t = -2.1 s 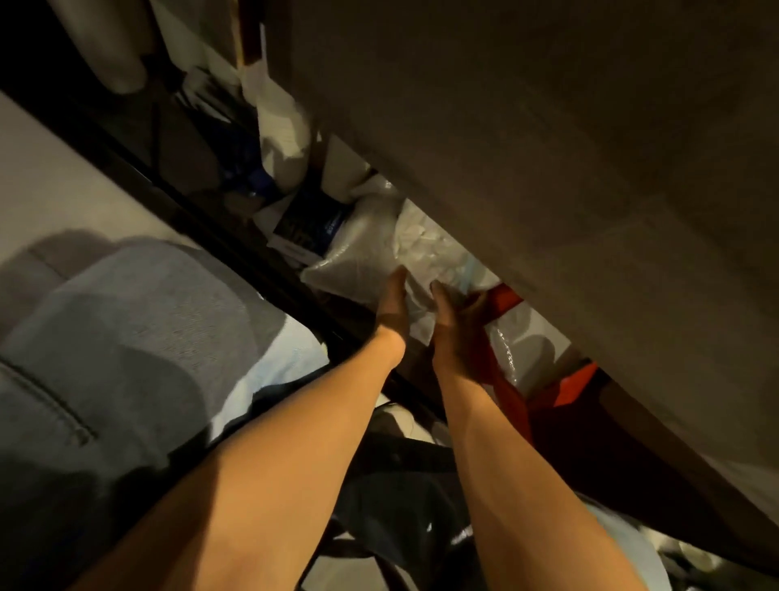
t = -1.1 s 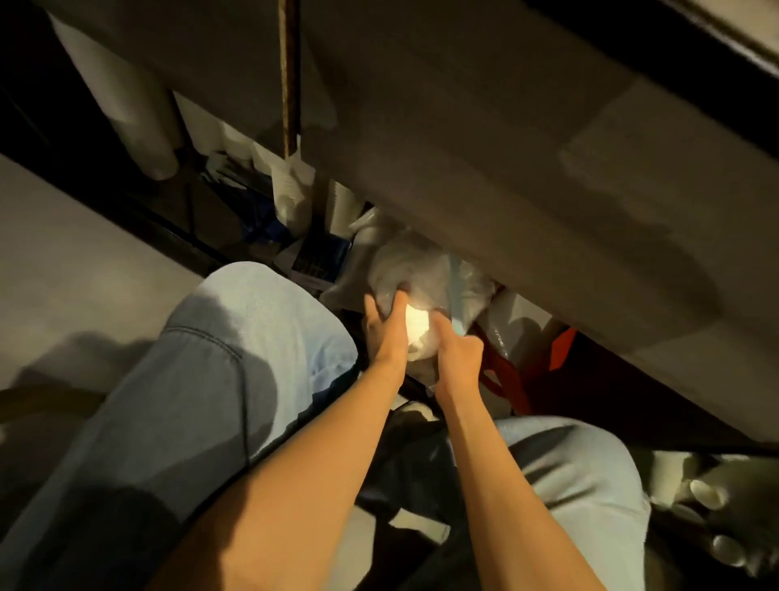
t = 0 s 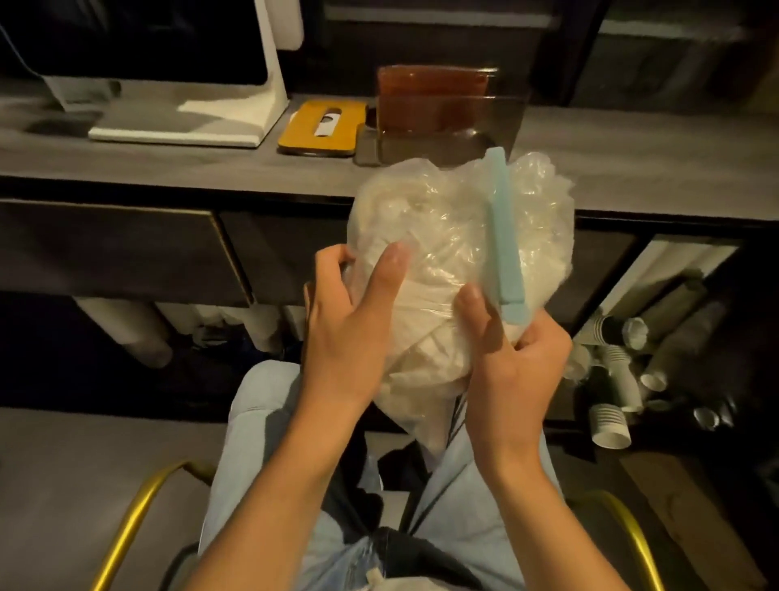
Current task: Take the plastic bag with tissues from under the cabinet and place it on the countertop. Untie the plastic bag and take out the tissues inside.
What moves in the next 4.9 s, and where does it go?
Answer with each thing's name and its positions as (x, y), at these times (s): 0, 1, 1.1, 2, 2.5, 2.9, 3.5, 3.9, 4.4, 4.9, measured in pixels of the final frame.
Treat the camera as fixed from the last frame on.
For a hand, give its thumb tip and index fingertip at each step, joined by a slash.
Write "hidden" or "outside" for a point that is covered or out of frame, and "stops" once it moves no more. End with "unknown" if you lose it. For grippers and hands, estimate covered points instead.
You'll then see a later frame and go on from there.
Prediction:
clear plastic bag of tissues: (444, 274) (661, 24) (654, 20) (637, 76) (631, 76) (639, 68) (632, 76) stops
light blue bag clip: (504, 238) outside outside (639, 71) (641, 72) (637, 70) (629, 88) (629, 98) (631, 95) (641, 14)
left hand: (397, 247)/(373, 244) outside/(606, 29) (628, 1)/(599, 27) (624, 79)/(614, 47) (638, 124)/(635, 70) (630, 101)/(629, 73) (625, 81)/(613, 80) (630, 94)/(622, 94) (619, 98)/(624, 90) (600, 42)/(614, 32)
right hand: (469, 287)/(485, 349) (687, 25)/outside (674, 33)/(684, 7) (662, 71)/(644, 67) (702, 63)/(665, 63) (645, 84)/(637, 69) (610, 118)/(638, 72) (617, 130)/(634, 100) (632, 126)/(631, 110) (684, 65)/(691, 46)

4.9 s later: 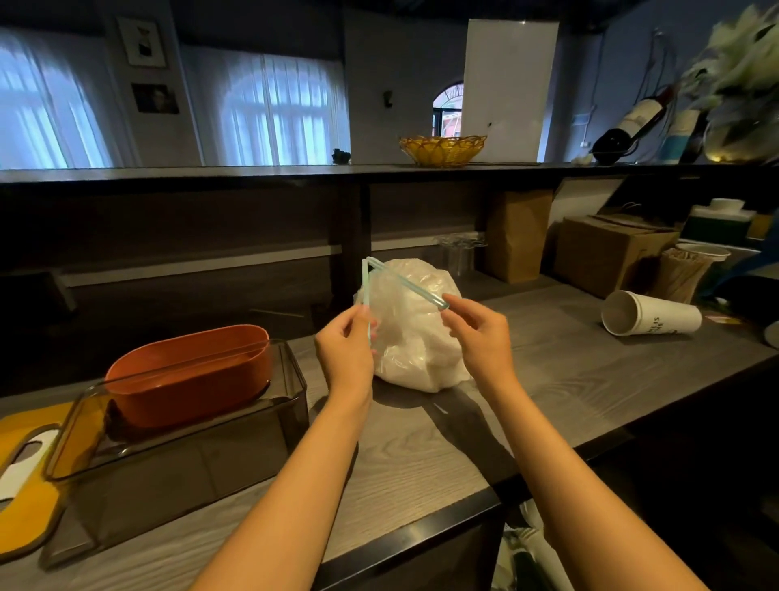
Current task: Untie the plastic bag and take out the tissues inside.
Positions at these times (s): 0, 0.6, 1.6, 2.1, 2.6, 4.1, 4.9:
clear plastic bag of tissues: (416, 324) (416, 324) (416, 324) (416, 324) (410, 318) (424, 294) (420, 307)
light blue bag clip: (387, 285) (377, 304) (368, 399) (349, 383) stops
bunch of white tissues: hidden hidden hidden hidden hidden (422, 316) (424, 332)
left hand: (362, 306)/(370, 300) (395, 313)/(387, 298) (341, 391)/(354, 387) (350, 339)/(355, 332) (400, 296)/(383, 284) (363, 210)/(374, 204) (427, 270)/(417, 297)
right hand: (445, 311)/(444, 293) (424, 330)/(412, 320) (387, 406)/(381, 420) (433, 334)/(419, 344) (423, 316)/(426, 302) (496, 200)/(484, 209) (445, 335)/(443, 314)

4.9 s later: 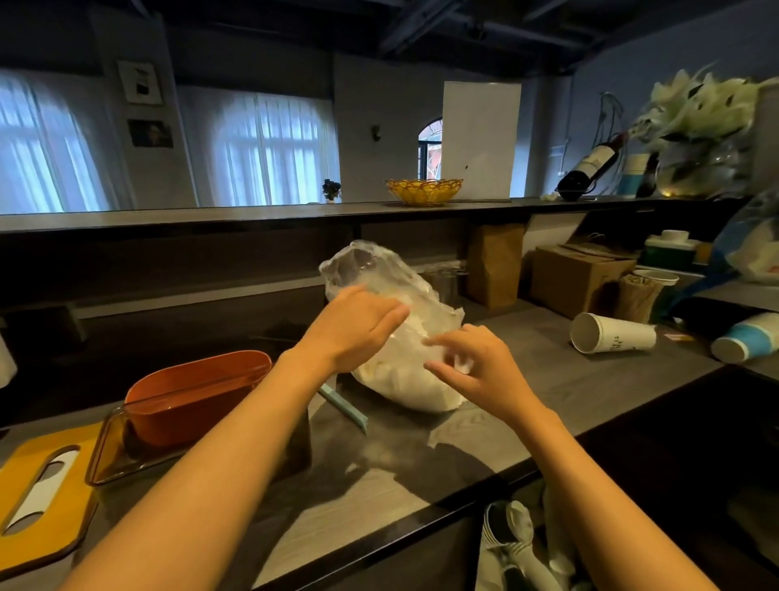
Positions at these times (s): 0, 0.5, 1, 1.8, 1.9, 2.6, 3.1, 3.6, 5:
clear plastic bag of tissues: (399, 335) (404, 350) (403, 347) (399, 350) (403, 346) (385, 358) (390, 373) (402, 377) (393, 367)
bunch of white tissues: (404, 356) (402, 348) (399, 345) (402, 340) (403, 339) (384, 355) (392, 370) (404, 374) (386, 373)
left hand: (406, 303)/(399, 326) (379, 346)/(371, 285) (369, 284)/(364, 286) (383, 260)/(377, 287) (380, 266)/(370, 298) (353, 283)/(341, 285) (402, 317)/(397, 328) (409, 304)/(416, 327) (354, 311)/(383, 318)
right hand: (422, 358)/(421, 340) (433, 344)/(452, 308) (439, 350)/(450, 327) (436, 295)/(430, 290) (432, 288)/(432, 279) (401, 320)/(409, 307) (419, 302)/(417, 319) (462, 304)/(436, 312) (379, 352)/(384, 337)

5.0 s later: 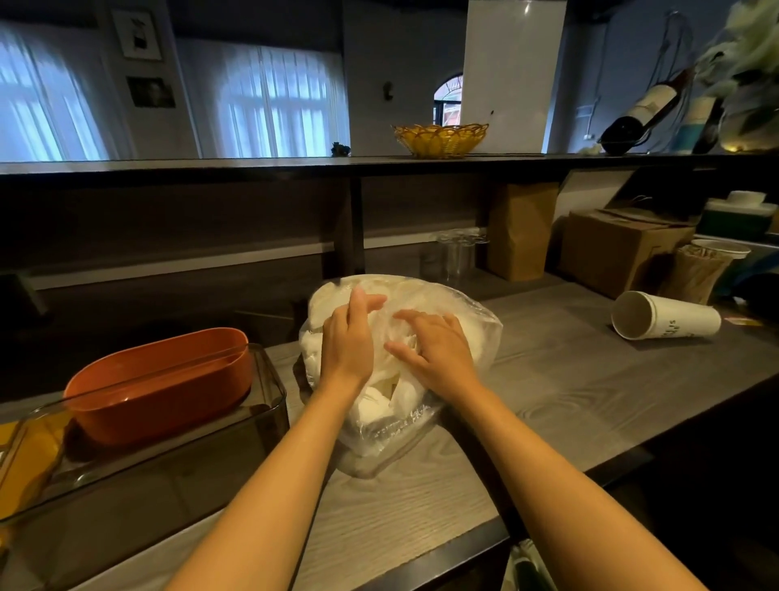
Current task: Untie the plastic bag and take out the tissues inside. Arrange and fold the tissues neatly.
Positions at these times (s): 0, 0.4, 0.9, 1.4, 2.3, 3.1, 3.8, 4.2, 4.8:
clear plastic bag of tissues: (399, 363) (395, 367) (387, 411) stops
bunch of white tissues: (392, 363) (402, 354) (399, 298) (369, 223) (369, 294) (359, 346) (389, 357) (388, 359) (389, 363)
left hand: (351, 287)/(389, 296) (372, 293)/(404, 311) (378, 268)/(396, 276) (368, 217)/(365, 208) (336, 267)/(344, 279) (356, 333)/(351, 324) (371, 342)/(369, 329) (366, 320)/(365, 326) (370, 322)/(371, 324)
right hand: (383, 338)/(390, 317) (428, 311)/(433, 344) (452, 239)/(444, 280) (417, 155)/(393, 196) (459, 324)/(418, 350) (369, 334)/(374, 310) (413, 297)/(408, 294) (401, 318)/(383, 310) (379, 333)/(390, 315)

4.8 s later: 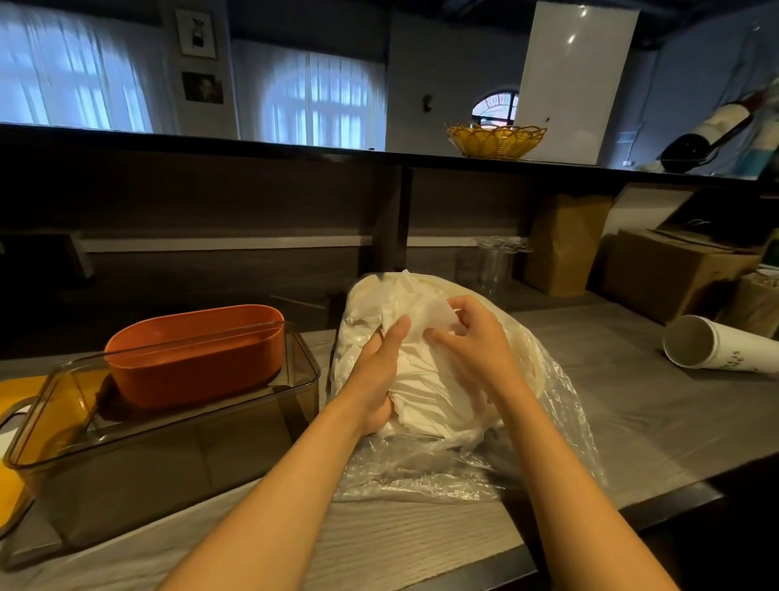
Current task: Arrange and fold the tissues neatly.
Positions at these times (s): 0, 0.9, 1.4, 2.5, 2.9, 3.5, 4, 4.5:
left hand: (419, 312)/(412, 318) (421, 360)/(427, 334) (422, 367)/(431, 333) (405, 359)/(397, 329) (393, 344)/(414, 329) (393, 340)/(402, 328) (372, 315)/(414, 312) (404, 360)/(411, 331)
right hand: (422, 327)/(435, 310) (452, 329)/(430, 313) (439, 345)/(427, 304) (540, 286)/(554, 272) (438, 317)/(431, 321) (438, 330)/(443, 320) (426, 342)/(402, 320) (436, 324)/(425, 309)

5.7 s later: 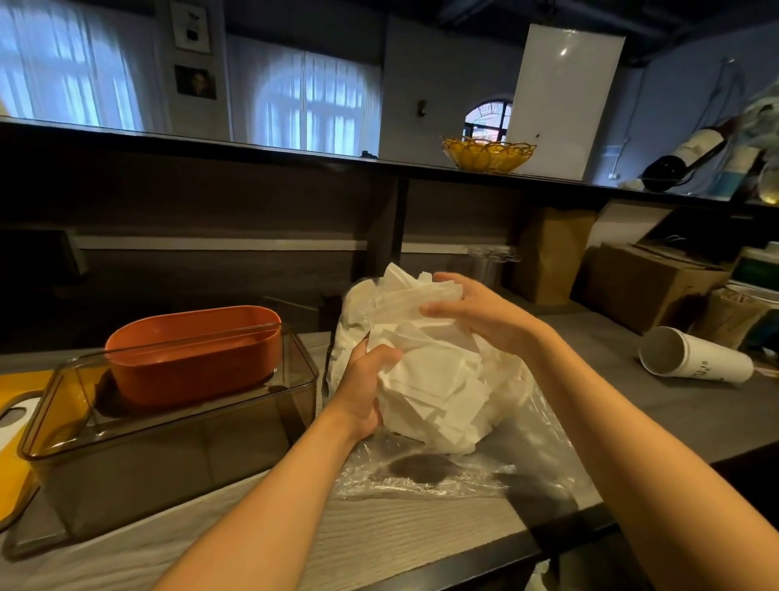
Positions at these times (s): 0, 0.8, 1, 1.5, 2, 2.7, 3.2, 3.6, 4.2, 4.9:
bunch of white tissues: (426, 363) (416, 347) (413, 346) (412, 323) (392, 333) (408, 338) (406, 341) (396, 346) (401, 345) (408, 344)
left hand: (404, 356)/(411, 329) (376, 328)/(382, 308) (375, 321)/(398, 311) (366, 310)/(397, 318) (398, 330)/(400, 328) (397, 329)/(406, 333) (399, 334)/(401, 334) (400, 326)/(404, 332) (409, 332)/(403, 331) (407, 334)/(411, 337)
right hand: (416, 310)/(422, 283) (417, 324)/(420, 331) (419, 326)/(414, 340) (434, 299)/(418, 309) (434, 300)/(426, 310) (448, 307)/(450, 341) (441, 313)/(440, 312) (462, 293)/(461, 283) (453, 299)/(461, 285) (446, 331)/(440, 330)

